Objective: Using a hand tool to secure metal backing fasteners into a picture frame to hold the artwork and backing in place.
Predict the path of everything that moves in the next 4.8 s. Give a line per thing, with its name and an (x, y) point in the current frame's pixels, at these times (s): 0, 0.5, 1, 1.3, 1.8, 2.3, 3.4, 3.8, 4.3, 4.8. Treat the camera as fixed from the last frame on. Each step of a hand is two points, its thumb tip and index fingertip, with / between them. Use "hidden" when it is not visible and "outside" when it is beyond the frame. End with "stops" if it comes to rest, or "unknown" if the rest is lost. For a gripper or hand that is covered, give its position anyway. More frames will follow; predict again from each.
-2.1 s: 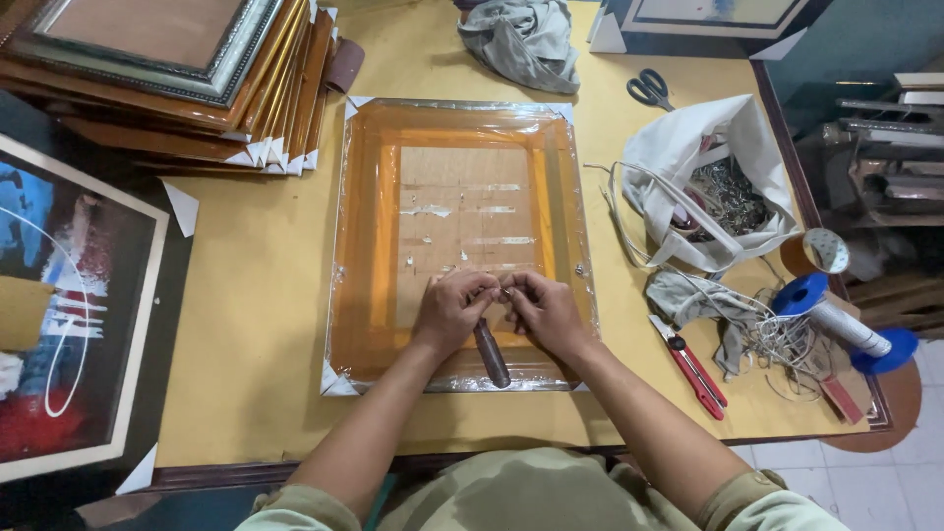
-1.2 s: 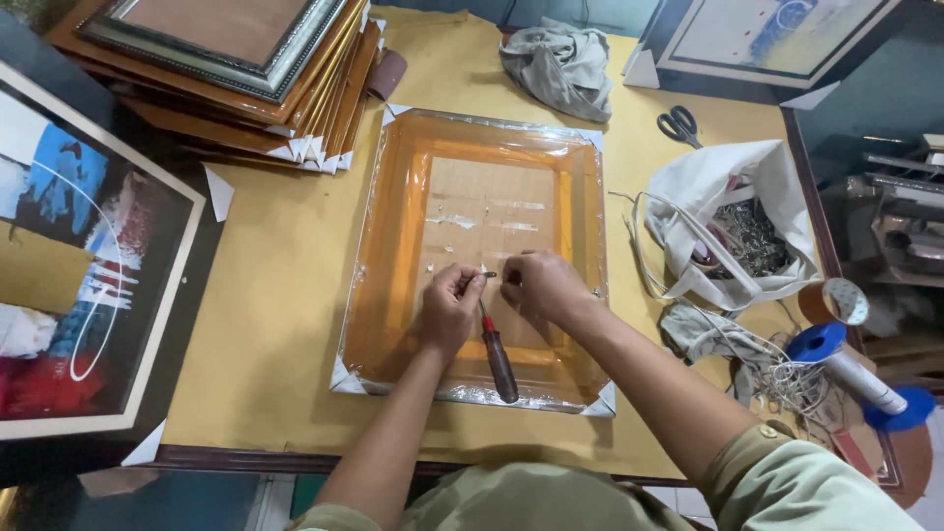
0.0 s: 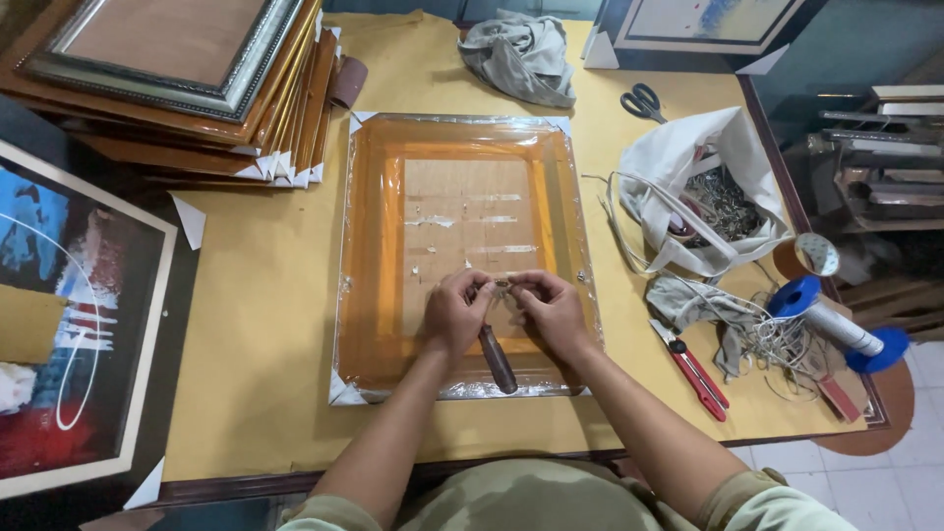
left hand: (494, 286)/(491, 288) (499, 290)/(498, 292) (499, 288)/(498, 295) (495, 295)/(495, 300) (500, 295)/(496, 304) (492, 298)/(491, 305) (497, 291)/(494, 308) (497, 290)/(496, 303) stops

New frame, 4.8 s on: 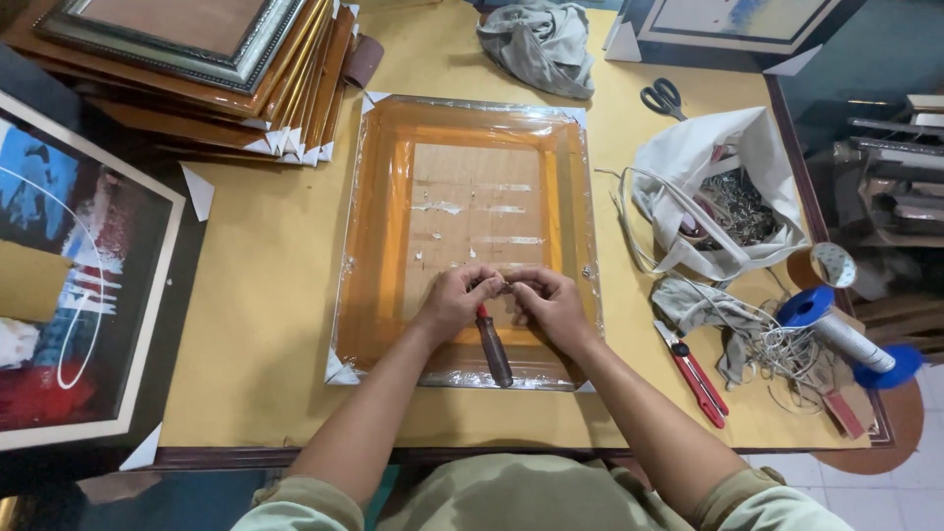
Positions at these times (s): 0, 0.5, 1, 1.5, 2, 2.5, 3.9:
left hand: (498, 282)/(500, 289) (503, 289)/(502, 286) (506, 303)/(503, 285) (496, 287)/(498, 288) (494, 275)/(500, 282) (502, 286)/(498, 284) (454, 262)/(453, 252)
right hand: (517, 286)/(507, 274) (512, 290)/(509, 287) (510, 292)/(507, 290) (510, 290)/(507, 286) (511, 279)/(510, 287) (513, 277)/(510, 288) (767, 186)/(747, 188)

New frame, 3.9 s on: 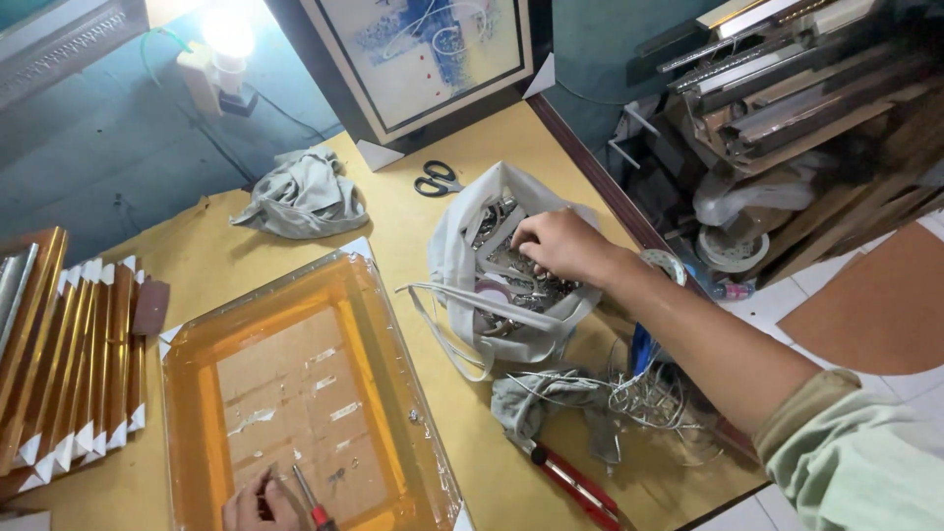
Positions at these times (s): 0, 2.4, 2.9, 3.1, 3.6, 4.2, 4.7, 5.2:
small metal hanger fastener: hidden hidden hidden hidden hidden hidden (248, 504) (267, 504)
right hand: (524, 246)/(513, 252) (521, 247)/(519, 252) (525, 256)/(532, 260) (510, 258)/(519, 262) (414, 287)/(423, 282) (236, 487)/(226, 475) (265, 514)/(252, 504) (265, 518)/(258, 511)

